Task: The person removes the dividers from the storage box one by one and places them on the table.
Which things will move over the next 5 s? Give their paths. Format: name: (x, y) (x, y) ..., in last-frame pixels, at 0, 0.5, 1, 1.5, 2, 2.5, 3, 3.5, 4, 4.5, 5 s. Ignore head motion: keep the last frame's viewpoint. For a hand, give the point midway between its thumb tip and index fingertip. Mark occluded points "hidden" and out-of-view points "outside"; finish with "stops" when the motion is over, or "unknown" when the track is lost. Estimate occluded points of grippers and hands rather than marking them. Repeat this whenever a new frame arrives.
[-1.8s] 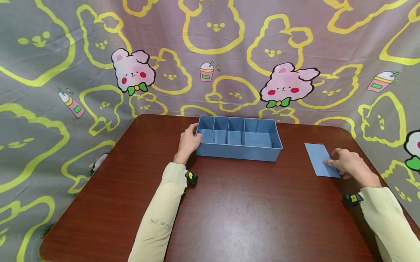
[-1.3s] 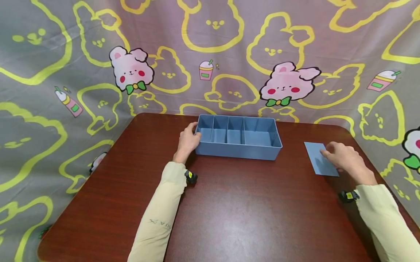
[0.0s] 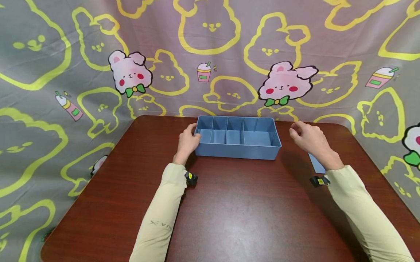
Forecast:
right hand: (292, 131) (278, 124) (266, 125) (257, 124) (251, 125) (247, 125) (243, 126) (241, 128) stops

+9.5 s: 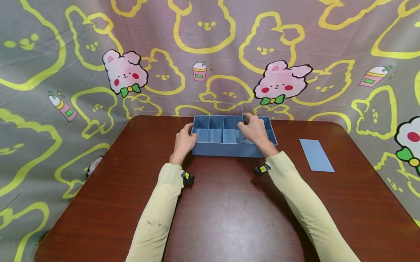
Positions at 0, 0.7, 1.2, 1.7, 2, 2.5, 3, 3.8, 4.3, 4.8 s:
blue plastic divider: (241, 122) (242, 121) (244, 120) (247, 121) (252, 122) (256, 124) (263, 128) (278, 134) (289, 139) (294, 145)
right hand: (242, 119) (242, 116) (245, 113) (250, 116) (255, 118) (262, 121) (270, 123) (287, 126) (299, 132) (303, 138)

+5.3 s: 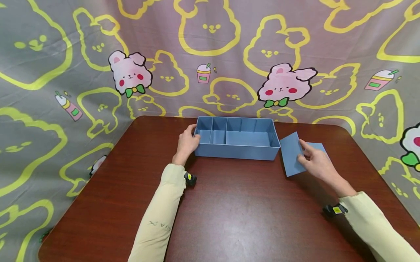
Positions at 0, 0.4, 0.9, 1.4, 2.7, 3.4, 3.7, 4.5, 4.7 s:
blue plastic divider: (293, 154) (295, 162) (299, 168) (298, 173) (298, 177) (298, 172) stops
right hand: (300, 148) (298, 158) (298, 167) (297, 170) (297, 174) (294, 167) (289, 162) (278, 144) (274, 142)

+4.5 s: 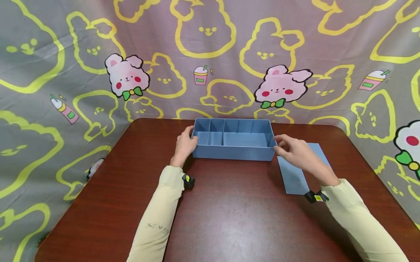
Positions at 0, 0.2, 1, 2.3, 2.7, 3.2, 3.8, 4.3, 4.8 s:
right hand: (274, 145) (271, 143) (257, 138) (238, 131) (234, 129) (232, 128) (227, 127) (224, 127) (223, 126)

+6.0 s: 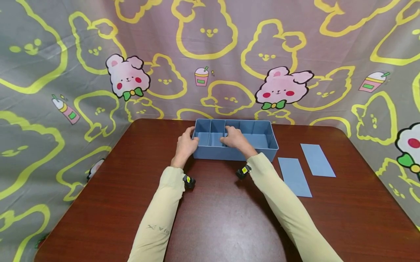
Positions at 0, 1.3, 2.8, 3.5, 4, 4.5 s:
blue plastic divider: (224, 132) (226, 130) (226, 127) (227, 123) (225, 123) (227, 120)
right hand: (223, 132) (225, 125) (224, 123) (225, 120) (224, 121) (227, 117)

